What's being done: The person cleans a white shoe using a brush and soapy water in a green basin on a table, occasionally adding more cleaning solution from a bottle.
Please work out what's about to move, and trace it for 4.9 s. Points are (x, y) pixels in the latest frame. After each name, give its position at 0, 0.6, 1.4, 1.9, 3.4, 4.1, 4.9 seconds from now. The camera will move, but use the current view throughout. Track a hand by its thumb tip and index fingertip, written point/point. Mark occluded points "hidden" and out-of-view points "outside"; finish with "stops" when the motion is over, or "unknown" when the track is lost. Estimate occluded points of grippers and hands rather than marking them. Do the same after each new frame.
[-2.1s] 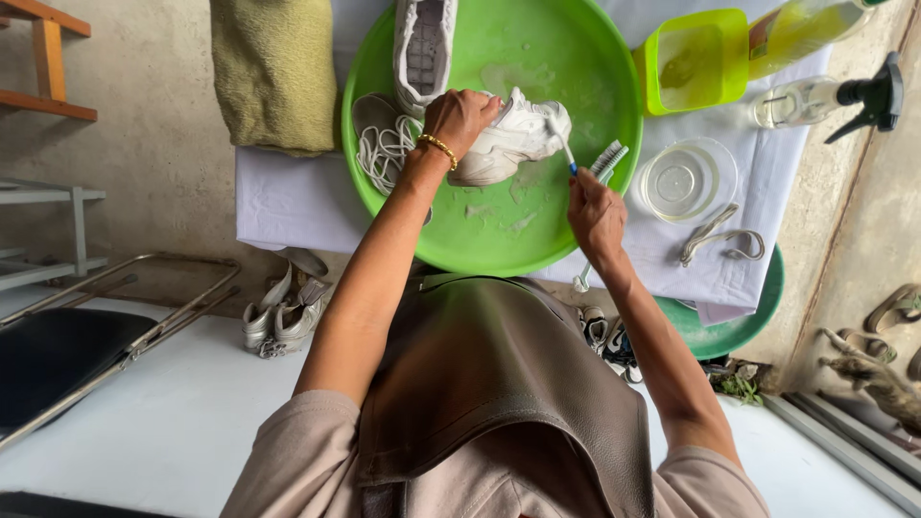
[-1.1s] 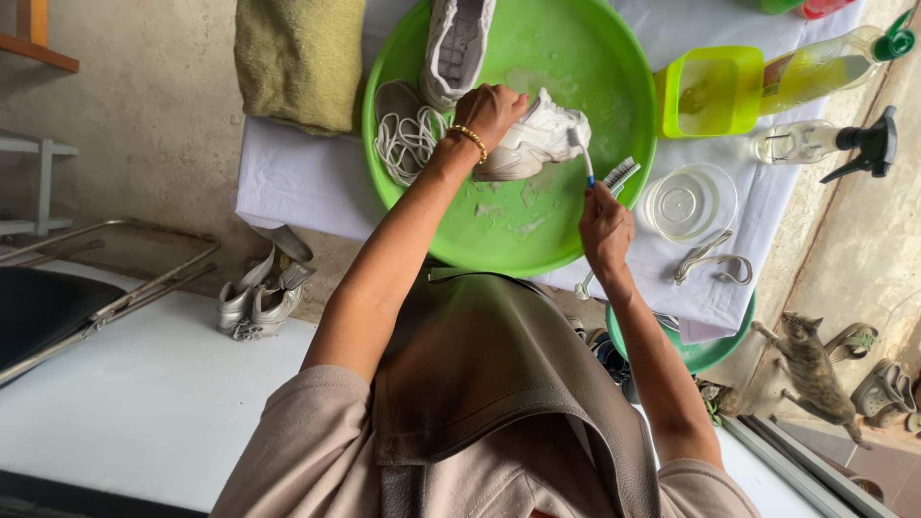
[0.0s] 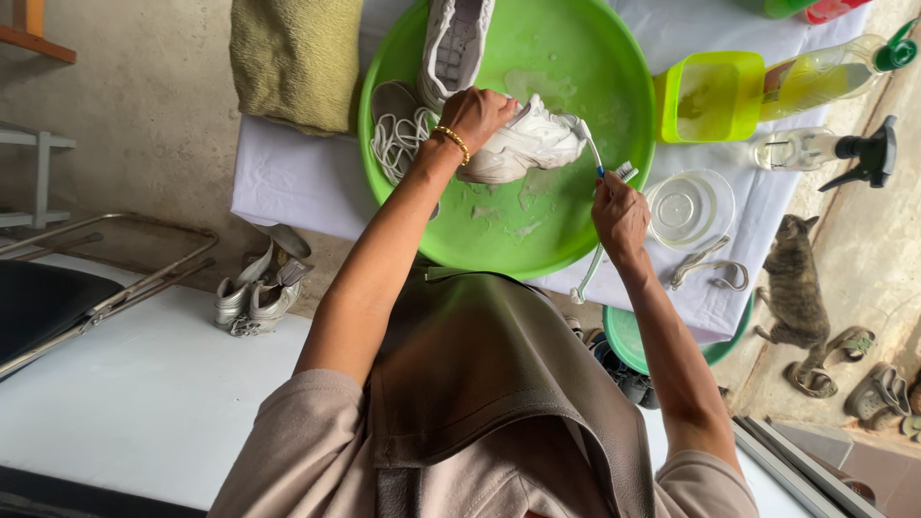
white and blue toothbrush: (597, 160) (617, 147) (593, 159) (576, 160) (646, 143) (576, 169) (560, 175)
left hand: (516, 102)/(500, 115) (514, 92)/(498, 112) (505, 98)/(489, 118) (514, 104)/(498, 117) (503, 93)/(477, 122) stops
right hand: (601, 176)/(599, 185) (618, 169)/(615, 181) (597, 175)/(595, 186) (586, 185)/(586, 190) (647, 176)/(648, 163) (583, 195)/(587, 182) (569, 202)/(572, 191)

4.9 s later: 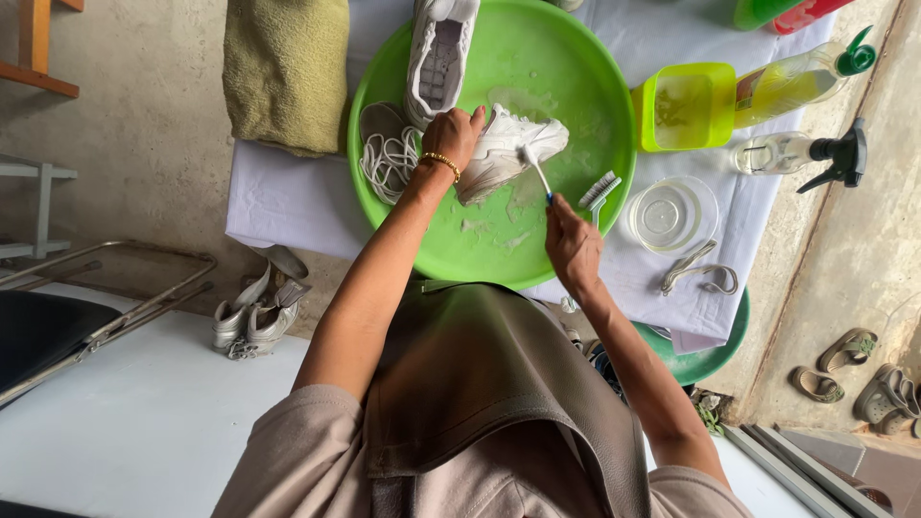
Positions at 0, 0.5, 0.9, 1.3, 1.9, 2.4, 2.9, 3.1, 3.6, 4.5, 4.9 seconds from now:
white and blue toothbrush: (544, 184) (571, 172) (546, 184) (575, 177) (570, 180) (547, 181) (588, 176) (562, 186) (549, 188) (552, 191) (577, 181)
right hand: (553, 210)/(555, 199) (574, 195)/(577, 185) (555, 212)/(559, 200) (576, 200)/(575, 193) (572, 200)/(575, 191) (556, 209)/(556, 199) (587, 198)/(587, 195) (569, 213)/(569, 205) (556, 214)/(561, 201) (558, 217)/(563, 205) (578, 202)/(579, 195)

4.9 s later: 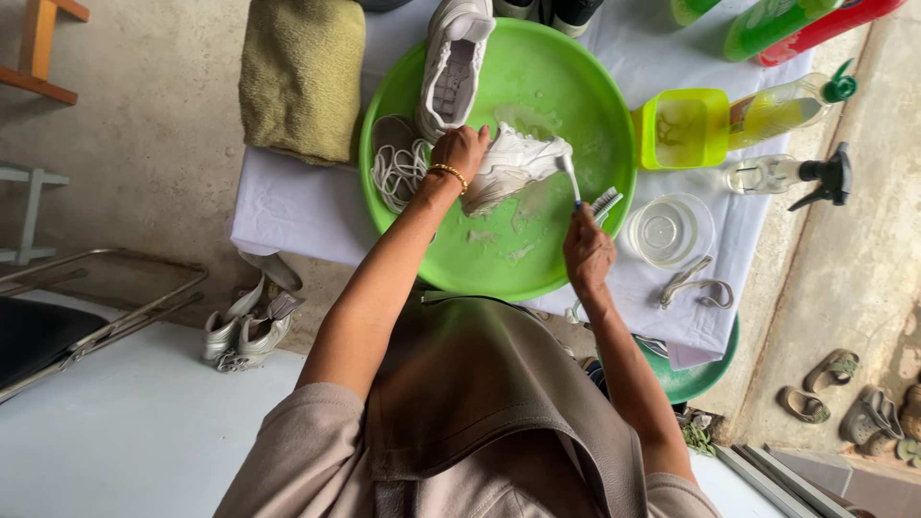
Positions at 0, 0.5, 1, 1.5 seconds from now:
white and blue toothbrush: (574, 191) (556, 193) (576, 182) (578, 173)
right hand: (575, 212)/(577, 206) (560, 220)/(563, 210) (579, 205)/(581, 196) (583, 194)/(585, 186)

